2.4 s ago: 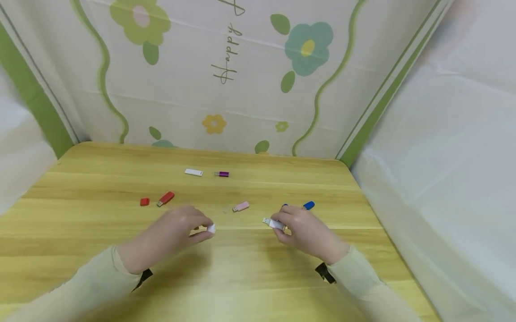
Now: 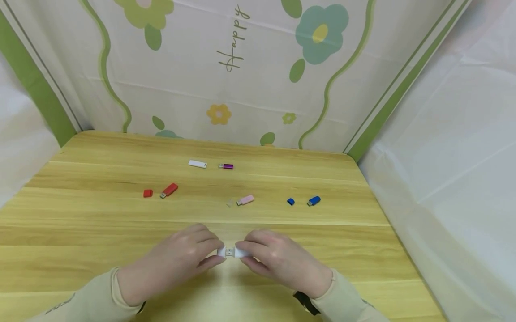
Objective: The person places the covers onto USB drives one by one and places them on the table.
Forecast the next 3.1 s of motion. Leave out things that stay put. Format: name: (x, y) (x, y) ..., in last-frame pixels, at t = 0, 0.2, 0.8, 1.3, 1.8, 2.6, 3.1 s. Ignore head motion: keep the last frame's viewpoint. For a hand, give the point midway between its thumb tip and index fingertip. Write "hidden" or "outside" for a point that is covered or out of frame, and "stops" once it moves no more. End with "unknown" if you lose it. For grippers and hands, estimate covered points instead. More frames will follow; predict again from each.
white USB cap: (222, 252) (224, 252) (227, 252) (229, 250) (230, 248) (233, 247) (234, 244)
left hand: (221, 257) (223, 256) (223, 257) (226, 256) (227, 255) (230, 253) (234, 249)

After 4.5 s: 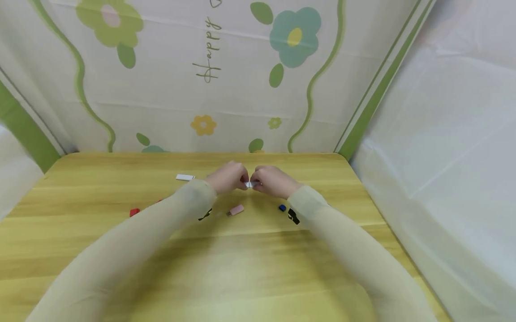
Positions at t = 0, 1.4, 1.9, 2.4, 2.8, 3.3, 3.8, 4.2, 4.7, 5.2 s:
left hand: (246, 189) (241, 176) (244, 175) (243, 174) (240, 178) (225, 174) (165, 189) (127, 208) (121, 216) (124, 220)
right hand: (251, 188) (250, 178) (249, 176) (248, 177) (250, 180) (252, 177) (228, 179) (199, 192) (161, 205) (146, 213)

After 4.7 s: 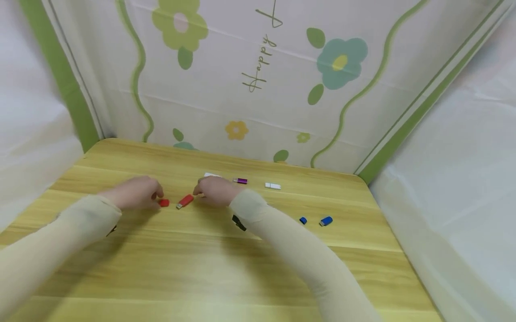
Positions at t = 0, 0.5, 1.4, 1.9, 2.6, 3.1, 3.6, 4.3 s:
red USB drive: (185, 201) (184, 203) (195, 207) (215, 209) (250, 230) (268, 245) (276, 259) (279, 266)
red USB cap: (164, 203) (165, 204) (171, 204) (174, 211) (219, 233) (234, 257) (243, 269) (248, 269)
left hand: (159, 206) (161, 210) (168, 209) (173, 216) (221, 242) (239, 266) (250, 279) (256, 277)
right hand: (195, 200) (180, 206) (195, 212) (216, 216) (249, 237) (269, 253) (279, 265) (283, 272)

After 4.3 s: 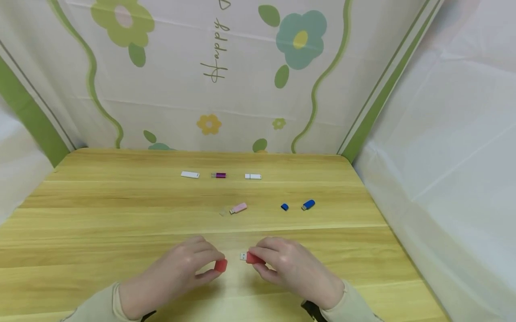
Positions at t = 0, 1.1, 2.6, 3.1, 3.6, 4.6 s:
red USB drive: (253, 258) (242, 259) (229, 261) (226, 261) (224, 260) (210, 243)
red USB cap: (221, 265) (216, 261) (215, 261) (215, 261) (214, 260) (204, 243)
left hand: (220, 273) (215, 267) (215, 267) (216, 267) (215, 265) (205, 248)
right hand: (250, 264) (239, 265) (227, 267) (224, 268) (222, 265) (209, 246)

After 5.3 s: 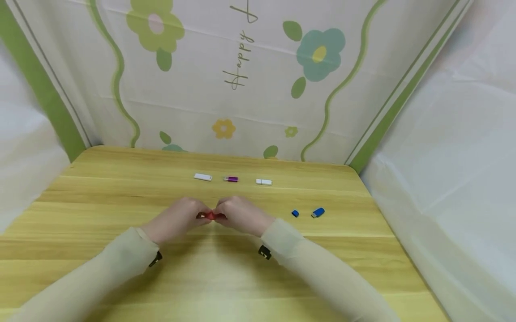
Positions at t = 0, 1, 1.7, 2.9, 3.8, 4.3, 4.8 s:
red USB drive: (217, 216) (205, 191) (200, 190) (201, 191) (206, 193) stops
red USB cap: (210, 216) (200, 193) stops
left hand: (209, 223) (199, 198) (194, 196) (194, 197) (203, 193) (233, 212) (235, 218)
right hand: (212, 221) (202, 198) (199, 197) (201, 198) (234, 192) (252, 212) (251, 219)

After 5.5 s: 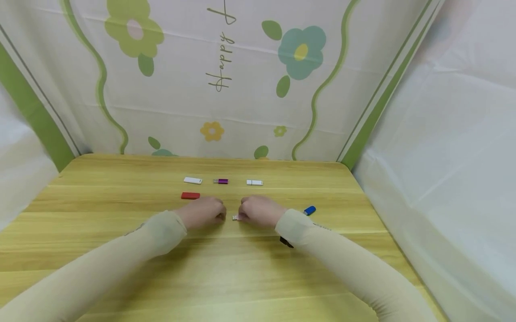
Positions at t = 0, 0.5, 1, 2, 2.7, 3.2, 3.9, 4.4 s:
pink USB drive: (242, 217) (247, 222) (256, 225) (259, 242) (259, 257) (254, 261) (251, 262) (248, 262)
clear USB cap: (223, 216) (222, 220) (227, 224) (234, 244) (238, 258) stops
left hand: (222, 224) (220, 226) (225, 229) (235, 248) (238, 263) stops
right hand: (239, 221) (247, 226) (256, 233) (258, 249) (258, 263) (253, 267) (250, 269) (249, 269)

